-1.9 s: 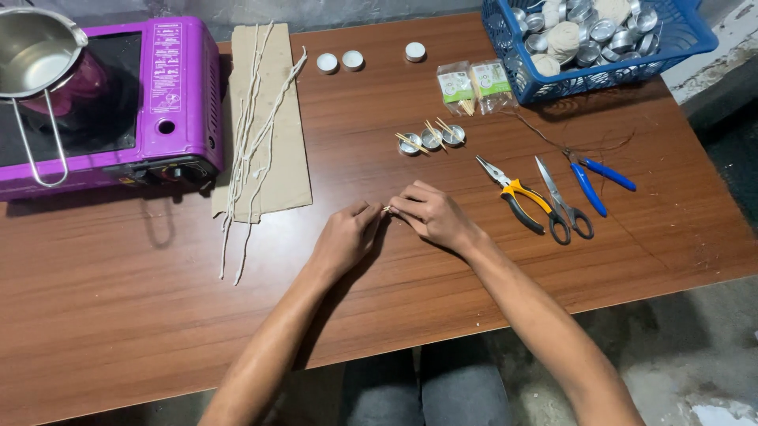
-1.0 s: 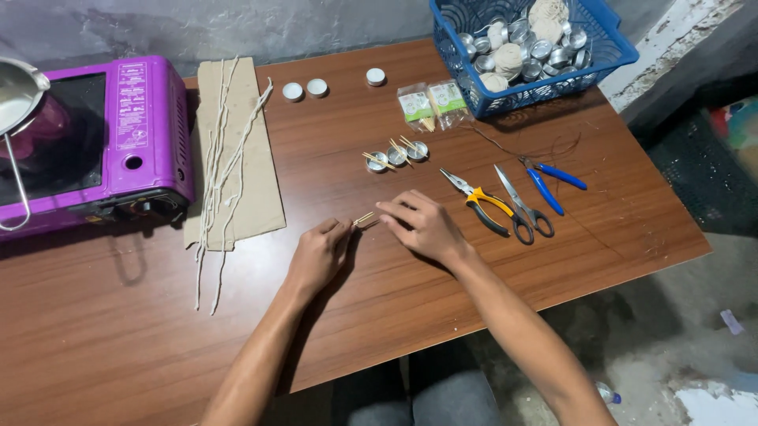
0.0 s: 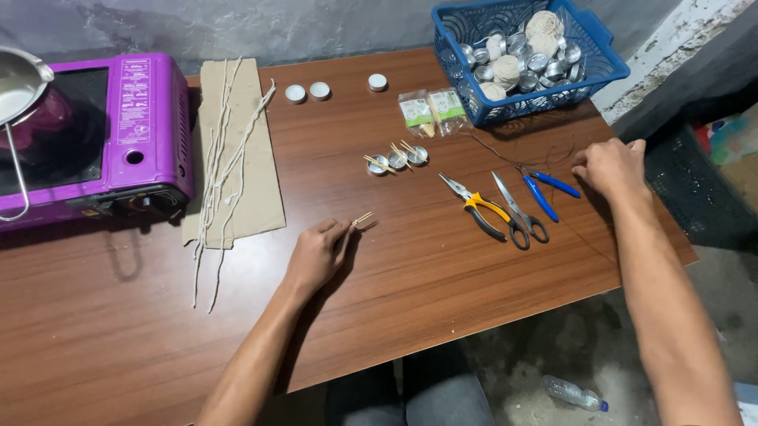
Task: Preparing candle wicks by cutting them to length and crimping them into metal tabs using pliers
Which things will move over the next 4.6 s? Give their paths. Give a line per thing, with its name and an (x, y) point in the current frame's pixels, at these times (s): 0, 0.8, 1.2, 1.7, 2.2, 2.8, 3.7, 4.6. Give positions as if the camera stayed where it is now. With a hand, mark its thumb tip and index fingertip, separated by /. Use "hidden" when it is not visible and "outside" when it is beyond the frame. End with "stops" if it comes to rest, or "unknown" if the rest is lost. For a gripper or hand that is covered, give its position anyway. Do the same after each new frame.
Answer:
short thin copper wire strand: hidden hidden hidden hidden (414, 186) (410, 213) (381, 228) (377, 232)
left hand: (354, 229)/(348, 242) (354, 231)/(347, 241) (354, 230)/(347, 240) (358, 237)/(358, 240) (358, 236)/(364, 237) stops
right hand: (576, 170)/(578, 168) (581, 171)/(579, 152) (598, 143)/(606, 118) (488, 172)/(485, 165) (427, 206)/(416, 213) (415, 208)/(409, 196) (384, 227)/(371, 222) (380, 229)/(370, 219)

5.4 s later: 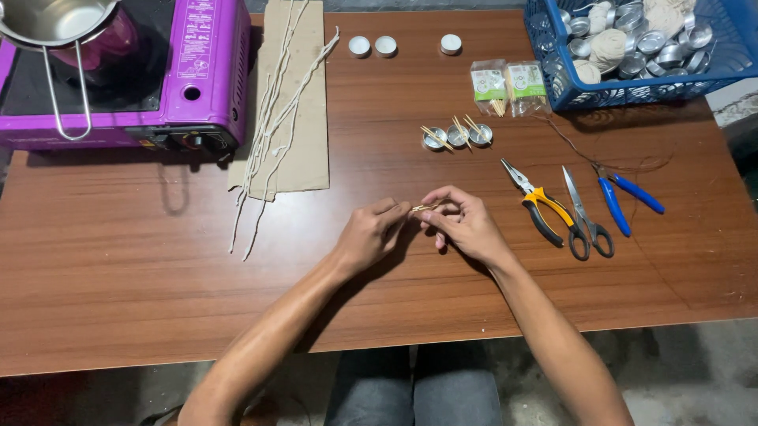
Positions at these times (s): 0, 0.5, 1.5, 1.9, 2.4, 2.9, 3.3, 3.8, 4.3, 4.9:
toothpick pair holding a wick: (419, 208) (421, 211) (419, 216) (421, 218) (422, 219) (425, 215) (423, 216) (429, 224) (427, 223) (422, 216)
right hand: (423, 216)/(423, 200) (424, 218)/(424, 207) (426, 217)/(424, 214) (430, 218)/(426, 216) (433, 223)/(429, 215) (434, 223)/(429, 218) (432, 218)/(426, 212) (435, 225)/(440, 215) (435, 221)/(433, 215) (432, 218)/(425, 214)

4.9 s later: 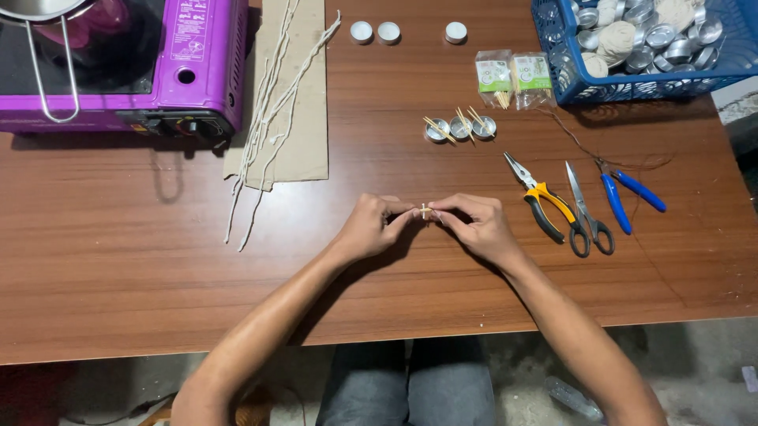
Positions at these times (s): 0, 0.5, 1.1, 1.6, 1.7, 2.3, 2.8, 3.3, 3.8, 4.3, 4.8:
toothpick pair holding a wick: (424, 211) (425, 214) (430, 212) (434, 215) (432, 213) (431, 214) (433, 215) (432, 219) (433, 219) (432, 222) (434, 225)
short thin copper wire strand: (429, 212) (429, 215) (434, 215) (439, 217) (437, 217) (435, 216) (439, 216) (436, 220) (437, 221) (434, 224) (436, 228)
left hand: (419, 213)/(427, 213) (421, 217)/(429, 216) (414, 222)/(420, 218) (412, 222)/(422, 216) (410, 221)/(420, 214) (411, 223)/(422, 214) (414, 223)/(421, 218) (414, 226)/(424, 220) (417, 228)/(429, 222) (415, 227)/(423, 224) (420, 230)/(425, 227)
right hand: (434, 212)/(427, 208) (434, 213)/(431, 209) (437, 213)/(432, 205) (441, 213)/(440, 197) (440, 210)/(437, 202) (439, 217)/(437, 208) (436, 218)/(438, 203) (439, 219)/(436, 208) (444, 216)/(439, 212) (438, 226)/(437, 221) (439, 227)/(438, 224)

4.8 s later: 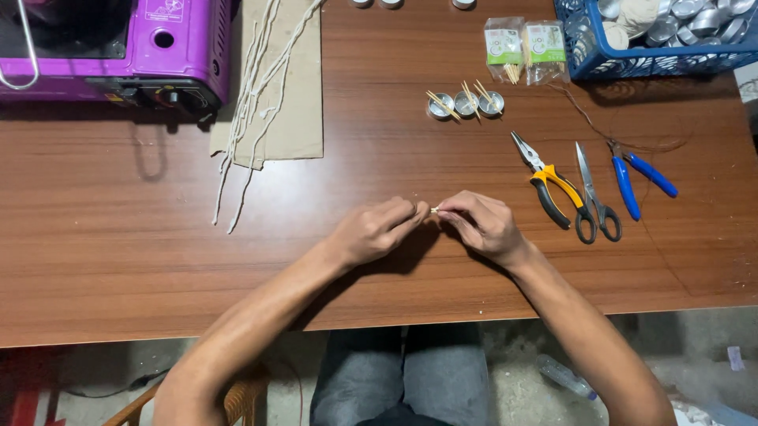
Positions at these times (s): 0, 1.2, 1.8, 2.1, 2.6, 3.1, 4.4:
toothpick pair holding a wick: (435, 211) (436, 192) (424, 174) (422, 176) (423, 176) (421, 175) (435, 199)
blue-handled wire cutters: (630, 170) (630, 170) (630, 170) (632, 172) (634, 169) (638, 168) (492, 220)
short thin copper wire strand: (437, 213) (447, 202) (436, 191) (436, 195) (438, 195) (436, 191) (446, 209)
left hand: (420, 216)/(425, 213) (413, 202)/(416, 199) (398, 185)/(406, 177) (403, 187)/(404, 176) (403, 184)/(403, 177) (405, 185)/(401, 180) (409, 202)/(418, 194)
right hand: (441, 212)/(439, 209) (465, 194)/(474, 166) (600, 190)/(611, 188) (638, 190)/(645, 188) (618, 187)/(645, 164) (615, 185)/(647, 159) (485, 231)/(492, 227)

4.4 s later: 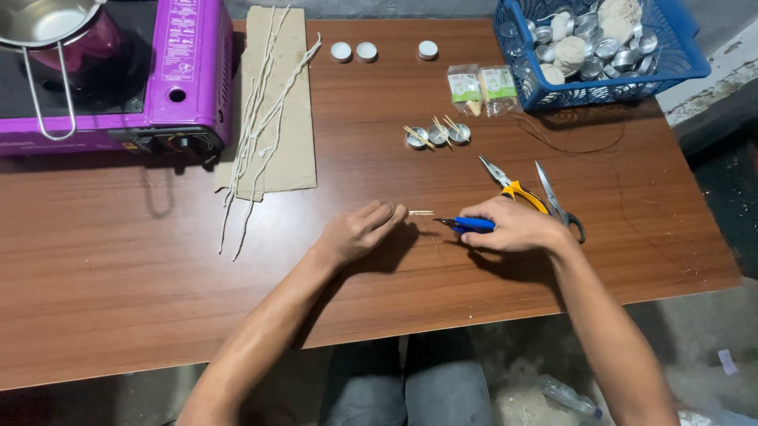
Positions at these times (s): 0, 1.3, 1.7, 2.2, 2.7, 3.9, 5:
toothpick pair holding a wick: (418, 213) (420, 216) (420, 216) (419, 213) (415, 206) (408, 194) (417, 206)
blue-handled wire cutters: (468, 225) (455, 223) (454, 224) (449, 218) (452, 217) (596, 178) (580, 187)
left hand: (396, 218)/(403, 210) (402, 221)/(402, 218) (401, 221)/(402, 217) (396, 219)/(400, 216) (393, 214)/(398, 209) (396, 201)/(392, 202) (395, 212)/(398, 210)
right hand: (465, 240)/(471, 237) (451, 244)/(460, 249) (452, 237)/(468, 240) (442, 233)/(468, 235) (447, 231)/(467, 230) (585, 189)/(607, 170) (448, 203)/(444, 194)

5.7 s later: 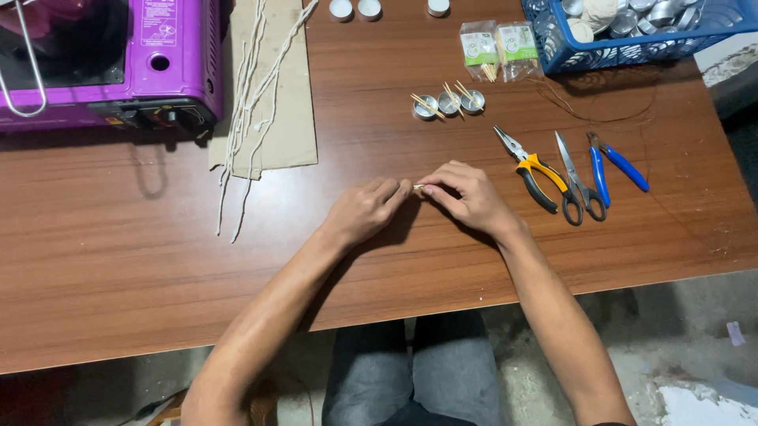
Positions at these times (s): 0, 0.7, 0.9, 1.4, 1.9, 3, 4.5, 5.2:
yellow and black needle-nose pliers: (528, 163) (528, 163) (528, 163) (528, 163) (528, 163) (528, 163) (499, 151) (472, 188)
left hand: (397, 194)/(408, 185) (398, 192)/(405, 186) (399, 192)/(406, 185) (409, 193)/(411, 188) (411, 198)/(405, 199) (404, 201)/(403, 202) (393, 195)/(391, 197) (398, 197)/(397, 196)
right hand: (423, 189)/(416, 186) (424, 190)/(418, 180) (419, 196)/(418, 186) (425, 188)/(424, 187) (425, 195)/(422, 193) (422, 195)/(421, 193) (518, 154)/(514, 188) (465, 199)/(483, 197)

